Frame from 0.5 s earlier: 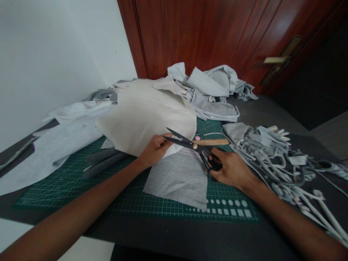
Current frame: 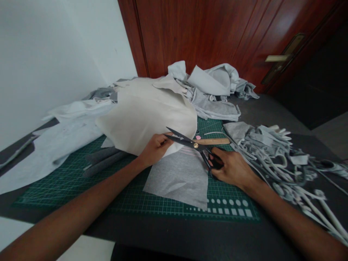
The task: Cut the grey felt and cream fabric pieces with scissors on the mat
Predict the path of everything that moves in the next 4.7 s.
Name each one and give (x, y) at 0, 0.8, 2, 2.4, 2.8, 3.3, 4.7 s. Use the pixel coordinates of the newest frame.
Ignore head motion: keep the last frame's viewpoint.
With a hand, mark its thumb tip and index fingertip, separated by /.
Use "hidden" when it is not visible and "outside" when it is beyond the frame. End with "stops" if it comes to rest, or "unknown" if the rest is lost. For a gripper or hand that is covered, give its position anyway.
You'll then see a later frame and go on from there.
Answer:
black tailor's scissors: (196, 145) (196, 145) (196, 144) (207, 134) (201, 142) (199, 142) (197, 142)
right hand: (212, 163)/(212, 161) (212, 162)/(213, 161) (214, 161)/(213, 160) (214, 158)/(217, 154) (214, 163)/(215, 157) stops

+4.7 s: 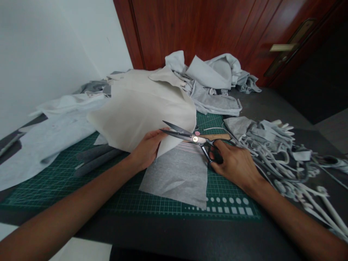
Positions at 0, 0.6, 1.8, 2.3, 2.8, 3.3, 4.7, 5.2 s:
left hand: (171, 131)/(174, 135) (172, 131)/(175, 135) (169, 132)/(174, 134) (174, 137)/(178, 134) stops

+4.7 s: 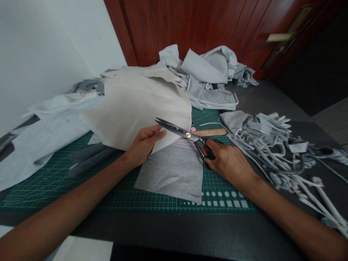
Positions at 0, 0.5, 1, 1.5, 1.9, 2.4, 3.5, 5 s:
left hand: (169, 134)/(173, 128) (169, 134)/(173, 130) (166, 131)/(170, 130) (167, 131)/(170, 131) (167, 132)/(170, 131) (168, 133)/(171, 133) (169, 136)/(170, 137) (168, 136)/(168, 140)

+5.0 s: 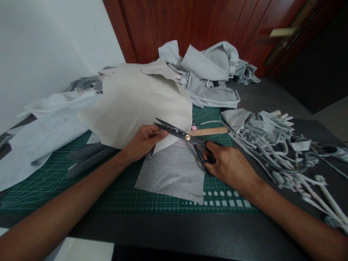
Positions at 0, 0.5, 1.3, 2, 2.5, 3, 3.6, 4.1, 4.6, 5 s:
black tailor's scissors: (188, 137) (189, 136) (199, 128) (198, 128) (198, 127) (195, 129) (195, 132) (199, 128) (196, 132) (194, 132)
left hand: (168, 135)/(168, 139) (170, 134)/(172, 136) (168, 130)/(167, 135) (165, 127)/(161, 135) (160, 124)/(160, 132) unknown
right hand: (210, 159)/(208, 157) (208, 156)/(208, 153) (213, 148)/(214, 144) (212, 149)/(213, 145) (212, 150)/(213, 146) (209, 152)/(209, 145) (212, 147)/(210, 140) (211, 148)/(211, 140) (212, 147)/(211, 139) (212, 144)/(210, 139)

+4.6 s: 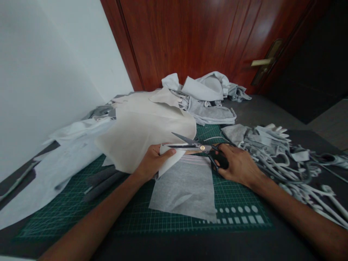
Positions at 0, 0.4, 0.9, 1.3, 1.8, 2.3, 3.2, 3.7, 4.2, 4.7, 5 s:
black tailor's scissors: (202, 148) (200, 148) (199, 150) (197, 151) (197, 151) (197, 152) (195, 152) (198, 149) (196, 154) stops
left hand: (176, 151)/(178, 149) (176, 152)/(179, 150) (174, 153)/(177, 150) (174, 153)/(177, 152) (174, 152)/(175, 155) (174, 152)/(173, 156) (174, 152)/(172, 157) (174, 152)/(174, 157) (177, 157)/(179, 158) (178, 161)/(178, 159) (178, 157)/(177, 153)
right hand: (219, 162)/(216, 154) (218, 159)/(216, 154) (218, 160)/(216, 158) (219, 163)/(217, 162) (218, 162)/(216, 162) (216, 162)/(215, 162) (218, 167)/(215, 166) (217, 163)/(216, 159) (216, 166)/(214, 163) stops

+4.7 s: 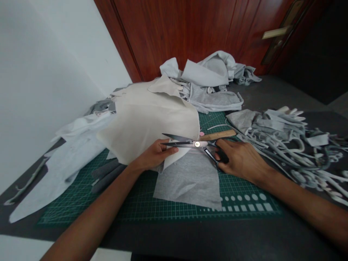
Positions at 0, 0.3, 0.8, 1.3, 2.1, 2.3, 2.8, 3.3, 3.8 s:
left hand: (179, 151)/(180, 149) (179, 148)/(179, 143) (178, 144)/(180, 141) (178, 144)/(178, 142) (176, 145)/(177, 141) (176, 145)/(177, 141) (177, 142)/(177, 143) (176, 142)/(177, 140) (174, 141)/(175, 141)

